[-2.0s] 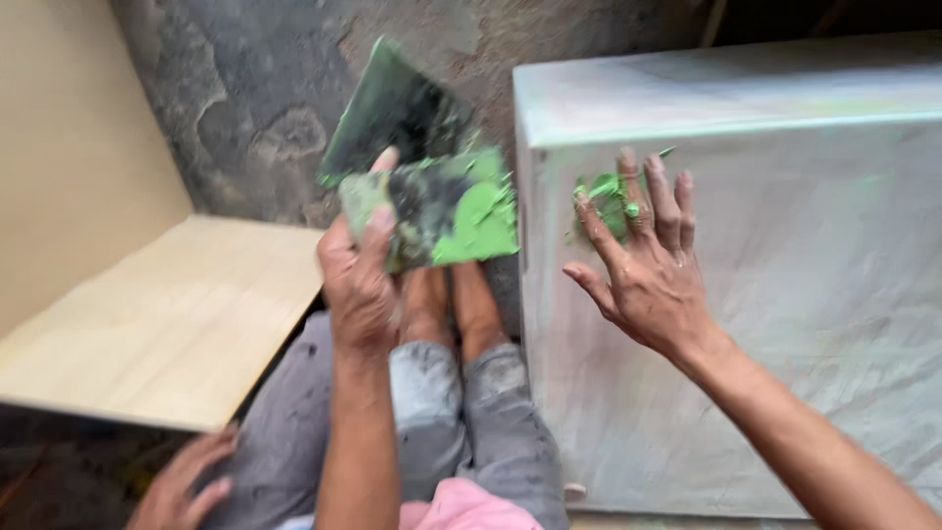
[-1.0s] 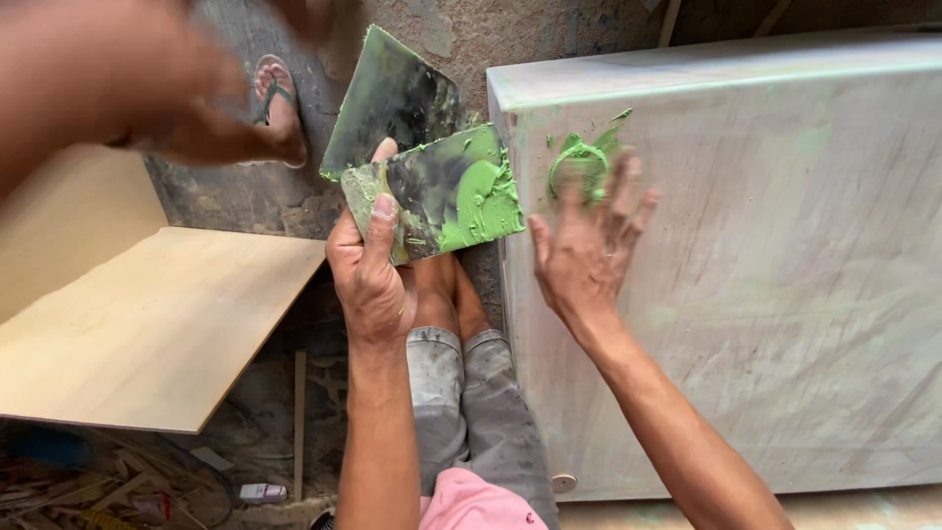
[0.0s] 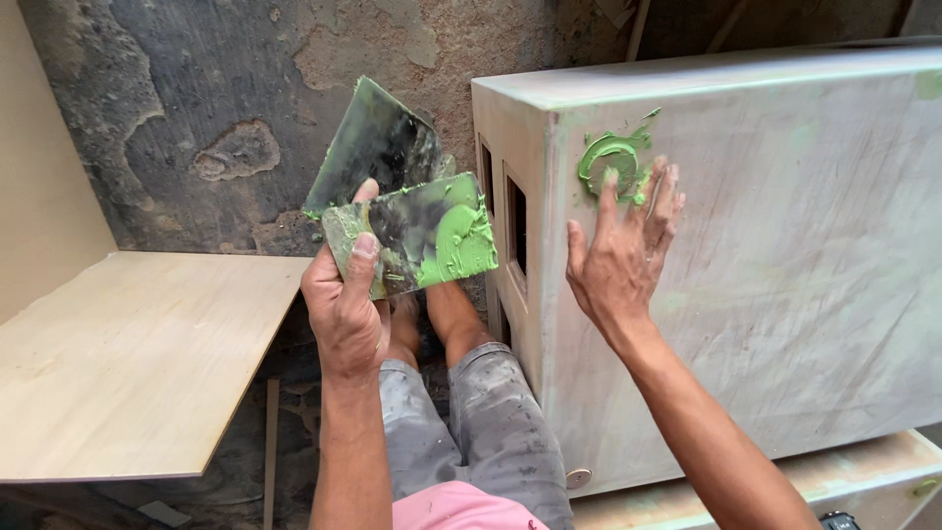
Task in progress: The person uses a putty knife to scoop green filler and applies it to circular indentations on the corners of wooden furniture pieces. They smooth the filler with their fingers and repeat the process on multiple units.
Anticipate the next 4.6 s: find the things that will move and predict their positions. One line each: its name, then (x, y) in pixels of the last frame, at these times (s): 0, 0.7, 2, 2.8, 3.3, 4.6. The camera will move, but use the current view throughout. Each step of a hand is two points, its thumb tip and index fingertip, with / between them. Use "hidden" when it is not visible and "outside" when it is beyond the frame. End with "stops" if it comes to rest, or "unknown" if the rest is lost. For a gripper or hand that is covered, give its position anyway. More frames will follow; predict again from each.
small rectangular metal scraper: (415, 236) (356, 358) (389, 253) outside outside (538, 111)
wide dark metal scraper: (374, 152) (325, 300) (367, 179) outside outside (595, 57)
left hand: (368, 234)/(366, 193) (319, 362)/(326, 320) (349, 246)/(353, 209) outside outside (555, 74)/(550, 34)
right hand: (571, 220)/(608, 175) (568, 204)/(606, 142) (624, 229)/(608, 178) (560, 250)/(616, 206) (606, 248)/(597, 208) (585, 212)/(585, 177)

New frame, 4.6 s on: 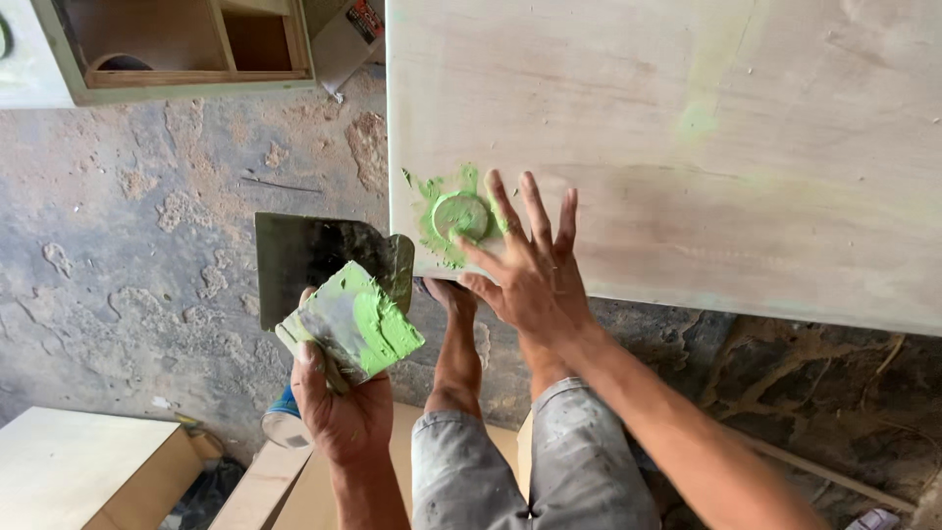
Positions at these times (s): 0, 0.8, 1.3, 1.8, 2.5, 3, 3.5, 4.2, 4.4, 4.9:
small rectangular metal scraper: (353, 324) (331, 366) (386, 341) (459, 355) (373, 367) (273, 343) (179, 267) (188, 136) (267, 40) outside
wide dark metal scraper: (324, 262) (294, 307) (361, 270) (422, 157) (505, 142) (547, 249) (529, 174) (539, 276) (501, 299) (430, 300)
left hand: (306, 351)/(307, 299) (277, 396)/(283, 344) (339, 358)/(352, 302) (411, 359)/(444, 301) (330, 385)/(346, 338) (220, 354)/(247, 304) (116, 264)/(160, 224) (91, 88)/(179, 50) outside outside
right hand: (458, 282)/(451, 233) (487, 231)/(479, 150) (474, 315)/(467, 263) (443, 156)/(368, 155) (517, 139)/(457, 165) (568, 268)/(509, 215) (560, 180)/(482, 175) (522, 299)/(520, 234) (469, 313)/(499, 258) (404, 299)/(460, 279)

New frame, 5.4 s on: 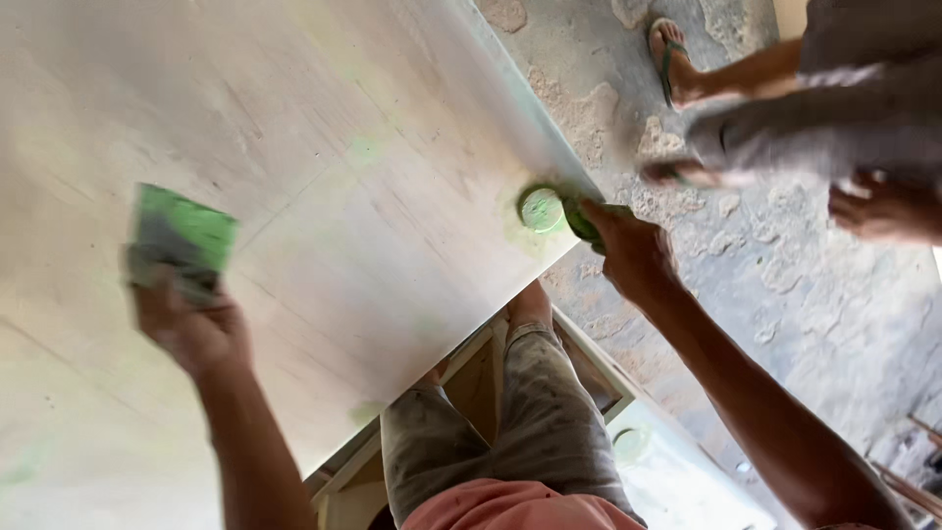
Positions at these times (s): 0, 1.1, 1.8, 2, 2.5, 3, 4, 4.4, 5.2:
small rectangular metal scraper: (181, 243) (65, 201) (65, 193) (37, 203) (564, 304) outside (468, 451) (442, 445) (580, 302)
wide dark metal scraper: (595, 222) (552, 254) (620, 313) (639, 331) outside outside (553, 201) (550, 205) (771, 280)
left hand: (171, 269)/(141, 252) (29, 217)/(11, 219) (30, 212)/(15, 217) outside (560, 351)/(543, 305) (931, 275)/(908, 236) (455, 483)/(444, 466) (423, 479)/(408, 456) (548, 332)/(536, 313)
right hand: (612, 252)/(582, 198) (540, 272)/(563, 244) (619, 323)/(639, 293) (649, 352)/(675, 315) outside outside (562, 226)/(521, 203) (568, 236)/(523, 194) (808, 286)/(825, 177)

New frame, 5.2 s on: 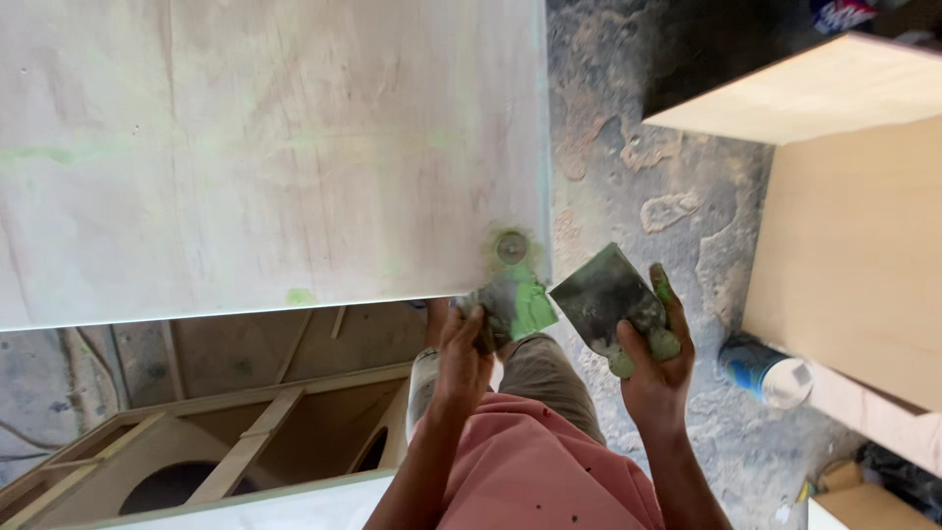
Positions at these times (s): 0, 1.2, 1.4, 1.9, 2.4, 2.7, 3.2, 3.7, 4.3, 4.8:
small rectangular metal scraper: (509, 306) (547, 265) (525, 287) (420, 309) (454, 254) (507, 260) (507, 270) (493, 351) (547, 362) (528, 365)
wide dark metal scraper: (612, 308) (610, 319) (613, 342) (618, 290) (596, 333) (645, 404) (552, 397) (611, 345) (571, 282) (546, 284)
left hand: (479, 311)/(479, 297) (509, 284)/(538, 237) (501, 301)/(540, 252) (391, 299)/(425, 280) (411, 240)/(431, 210) (465, 250)/(474, 218) (475, 258)/(483, 230) (455, 321)/(486, 279) (501, 333)/(543, 294) (484, 330)/(535, 318)
right hand: (627, 316)/(659, 265) (618, 355)/(664, 333) (622, 374)/(661, 364) (625, 328)/(669, 333) (590, 378)/(719, 330) (631, 453)/(783, 463) (523, 414)/(614, 456) (607, 384)/(726, 335) outside/(698, 479) outside/(593, 396)

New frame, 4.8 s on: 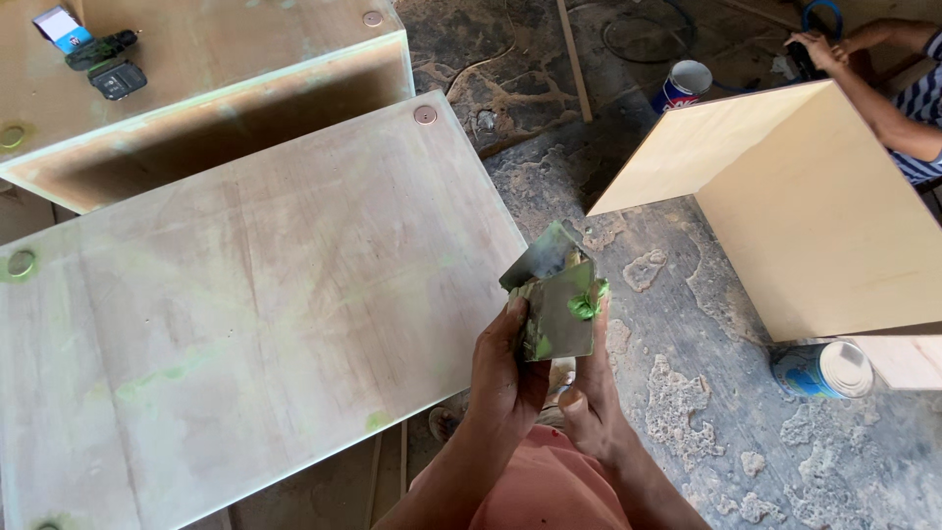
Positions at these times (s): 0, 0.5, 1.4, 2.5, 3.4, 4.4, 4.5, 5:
small rectangular metal scraper: (556, 312) (529, 307) (514, 312) (624, 331) (724, 510) (540, 488) (513, 503) outside
wide dark metal scraper: (542, 258) (487, 228) (485, 236) (578, 304) (638, 471) (547, 401) (503, 416) outside
left hand: (520, 296)/(547, 286) (485, 289)/(481, 250) (478, 288)/(477, 252) (596, 330)/(588, 318) outside/(665, 507) (546, 495)/(532, 488) (514, 507)/(529, 501) outside
right hand: (571, 398)/(591, 289) (747, 298)/(657, 280) (663, 316)/(607, 263) (721, 281)/(618, 275) (670, 470)/(621, 465) (545, 395)/(523, 387) (502, 409)/(481, 399) outside

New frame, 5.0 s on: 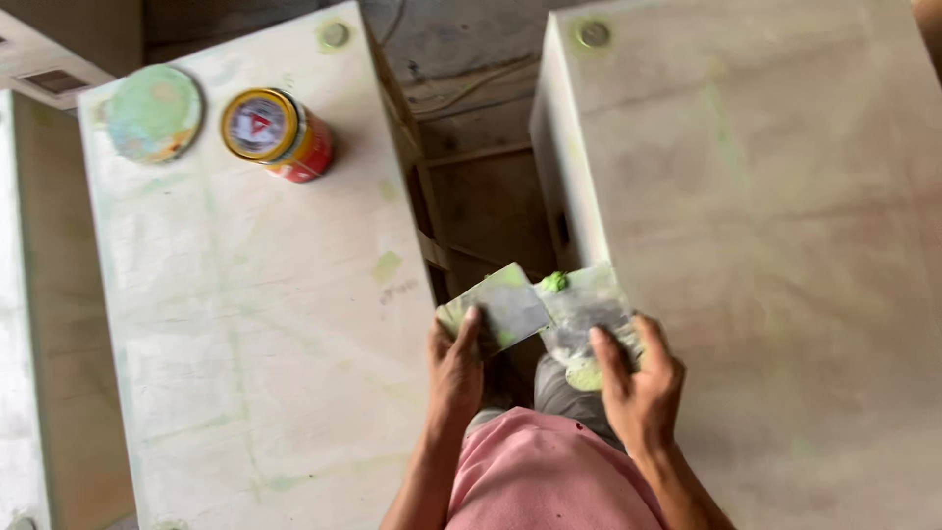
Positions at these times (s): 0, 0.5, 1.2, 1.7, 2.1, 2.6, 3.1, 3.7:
small rectangular metal scraper: (496, 311) outside outside outside outside outside outside outside
wide dark metal scraper: (587, 321) (516, 151) outside outside outside outside outside outside
left hand: (474, 308)/(469, 313) outside outside outside outside outside outside outside
right hand: (599, 332)/(615, 322) (523, 147)/(534, 145) outside outside outside outside outside outside

